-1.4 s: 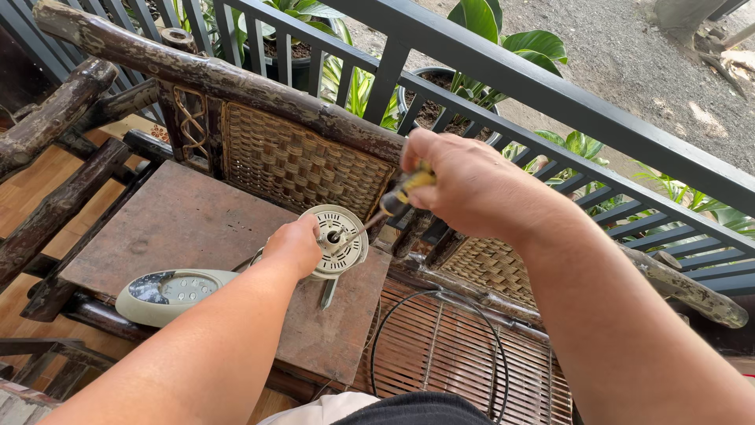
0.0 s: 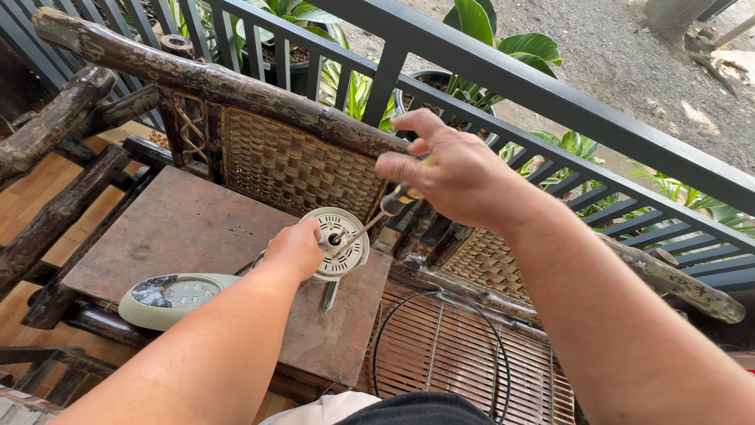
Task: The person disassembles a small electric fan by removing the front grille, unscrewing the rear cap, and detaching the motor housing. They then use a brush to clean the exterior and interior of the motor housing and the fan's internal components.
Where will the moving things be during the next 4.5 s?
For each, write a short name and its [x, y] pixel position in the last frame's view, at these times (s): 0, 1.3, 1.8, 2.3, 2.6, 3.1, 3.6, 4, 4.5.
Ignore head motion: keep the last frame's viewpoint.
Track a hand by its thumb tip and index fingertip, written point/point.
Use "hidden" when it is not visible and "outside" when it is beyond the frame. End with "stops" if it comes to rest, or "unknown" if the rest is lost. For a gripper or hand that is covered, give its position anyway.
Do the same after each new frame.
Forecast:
yellow and black screwdriver: [393, 204] [394, 203] [384, 197] [385, 199] [390, 205] [386, 202] [375, 194] [379, 192] [394, 198]
right hand: [387, 164]/[402, 136] [388, 152]/[414, 167] [381, 178]/[384, 159] [400, 179]/[397, 158] [400, 151]/[431, 179] [394, 162]/[396, 157] [388, 166]/[381, 156] [388, 164]/[388, 148] [406, 151]/[420, 166]

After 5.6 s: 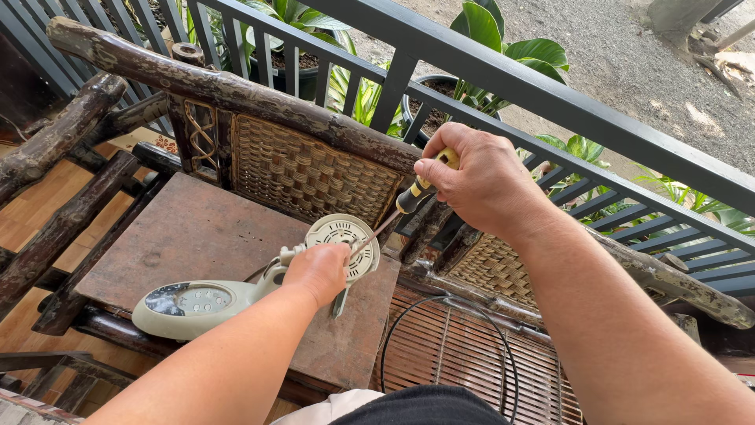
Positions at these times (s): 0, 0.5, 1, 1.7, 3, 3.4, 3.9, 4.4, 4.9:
yellow and black screwdriver: [408, 201] [424, 197] [426, 192] [423, 205] [426, 211] [418, 204] stops
cream fan body with motor housing: [342, 242] [335, 232] [335, 227] [333, 225] [341, 240] stops
left hand: [340, 267]/[342, 265] [338, 252]/[345, 246] [333, 242]/[339, 245] [340, 249]/[340, 253] [343, 267]/[347, 264] [342, 260]/[336, 260] [342, 264]/[336, 262] [342, 258]/[335, 255] [344, 260]/[337, 255]
right hand: [419, 165]/[430, 166] [439, 157]/[448, 165] [444, 156]/[453, 163] [436, 175]/[451, 181] [435, 181]/[451, 186] [428, 174]/[444, 180] stops

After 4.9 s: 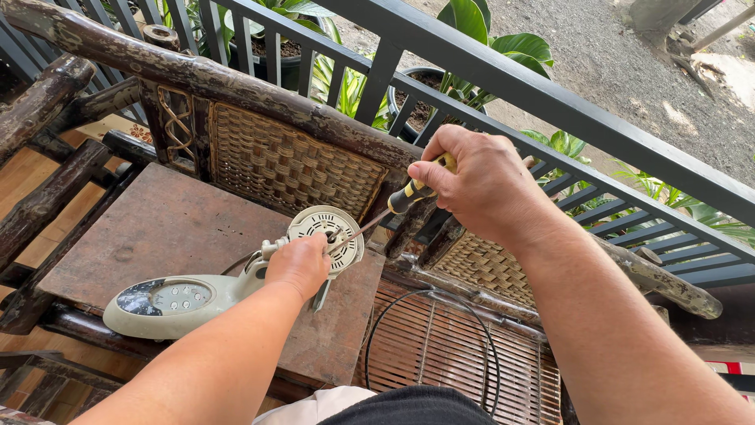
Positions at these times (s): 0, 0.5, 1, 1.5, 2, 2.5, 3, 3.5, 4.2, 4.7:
yellow and black screwdriver: [400, 202] [399, 200] [387, 197] [390, 199] [402, 198] [397, 215] [436, 209] [414, 211] [415, 219] [416, 219]
left hand: [327, 257]/[321, 251] [326, 258]/[321, 251] [327, 259]/[321, 253] [326, 257]/[320, 254] [323, 252]/[327, 252] [325, 248]/[327, 251] [329, 259]/[331, 262] [323, 259]/[327, 260] [326, 271]/[328, 272] [331, 270]/[335, 271]
right hand: [411, 170]/[429, 175] [411, 168]/[428, 173] [387, 173]/[401, 163] [396, 181]/[415, 163] [417, 153]/[433, 169] [411, 209]/[412, 200] [455, 198]/[457, 191] [426, 204]/[430, 191] [423, 209]/[429, 201] [422, 209]/[428, 202]

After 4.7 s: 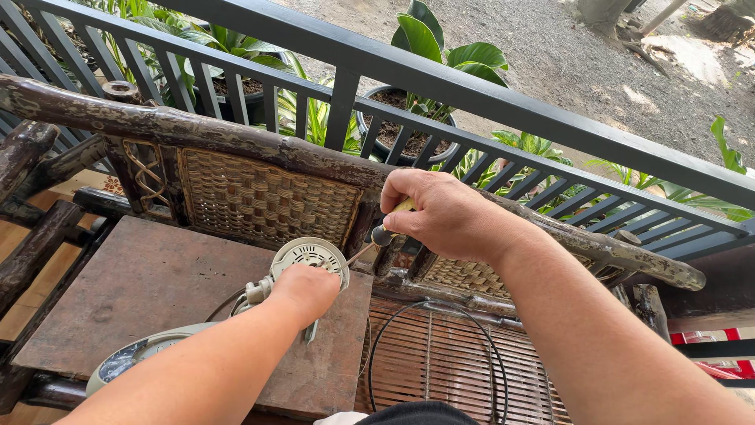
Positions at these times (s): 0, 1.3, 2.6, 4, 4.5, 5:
yellow and black screwdriver: [382, 235] [381, 233] [381, 267] hidden hidden hidden
cream fan body with motor housing: [309, 261] [308, 267] [218, 260] stops
left hand: [316, 295]/[321, 295] [305, 281]/[301, 285] [289, 348]/[291, 351] outside outside outside
right hand: [387, 224]/[392, 216] [386, 219]/[393, 210] [386, 256]/[389, 236] unknown

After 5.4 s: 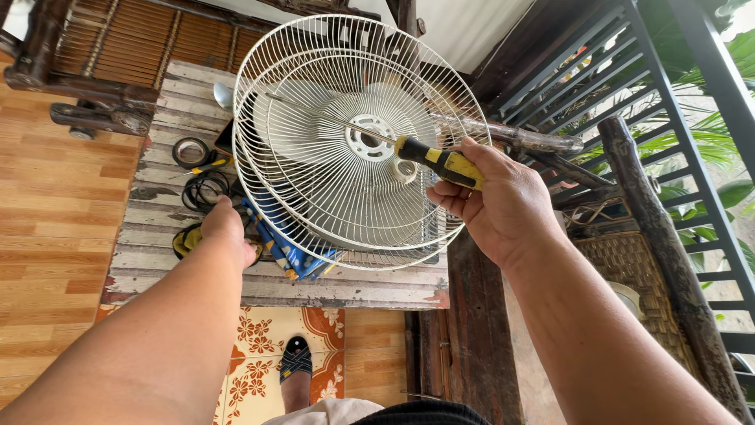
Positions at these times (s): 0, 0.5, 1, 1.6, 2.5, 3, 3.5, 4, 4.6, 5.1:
yellow and black screwdriver: [412, 149] [444, 160] [618, 246] outside outside [751, 421] outside outside outside [698, 387]
cream fan body with motor housing: [621, 299] [621, 299] [621, 299] [621, 299] [621, 324] [612, 309] [612, 331] [617, 325] [656, 369] [656, 376]
left hand: [221, 198]/[226, 216] [223, 154]/[226, 172] [454, 172]/[447, 176] [633, 342]/[628, 347] [584, 324]/[586, 318] [568, 315]/[571, 317] [608, 315]/[611, 297] [625, 319]/[629, 297] [621, 385]/[625, 389] [610, 389]/[613, 396]
right hand: [471, 141]/[454, 151] [506, 160]/[488, 172] [687, 264]/[664, 275] outside outside outside outside outside outside [677, 389]/[674, 400]

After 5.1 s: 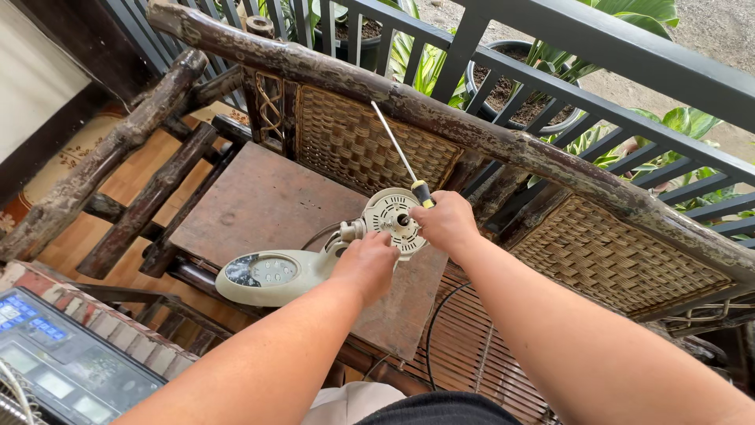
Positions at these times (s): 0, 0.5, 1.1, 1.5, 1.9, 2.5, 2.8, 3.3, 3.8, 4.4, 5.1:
yellow and black screwdriver: [420, 190] [423, 195] [417, 199] [467, 217] [456, 229] [455, 240] [457, 240] [462, 238] [452, 238] [457, 233] [457, 235]
cream fan body with motor housing: [389, 224] [391, 226] [387, 226] [395, 223] [412, 222] [416, 219] [417, 217] [404, 226] [401, 231] [401, 228] [395, 227]
left hand: [382, 268]/[392, 264] [352, 222]/[352, 216] [366, 220]/[352, 218] [378, 246]/[385, 197] [403, 260]/[393, 189] [413, 259]/[388, 191] [415, 256]/[392, 193] [379, 206]/[372, 209] [374, 207]/[368, 206] [370, 207]/[365, 210] [369, 209]/[363, 216]
right hand: [411, 212]/[419, 219] [412, 217]/[419, 222] [408, 221]/[415, 224] [451, 231]/[450, 228] [432, 241]/[432, 238] [438, 241]/[436, 235] [438, 241]/[440, 237] [439, 248]/[448, 243] [440, 229]/[435, 235] [441, 223]/[439, 233] [440, 231]/[440, 239]

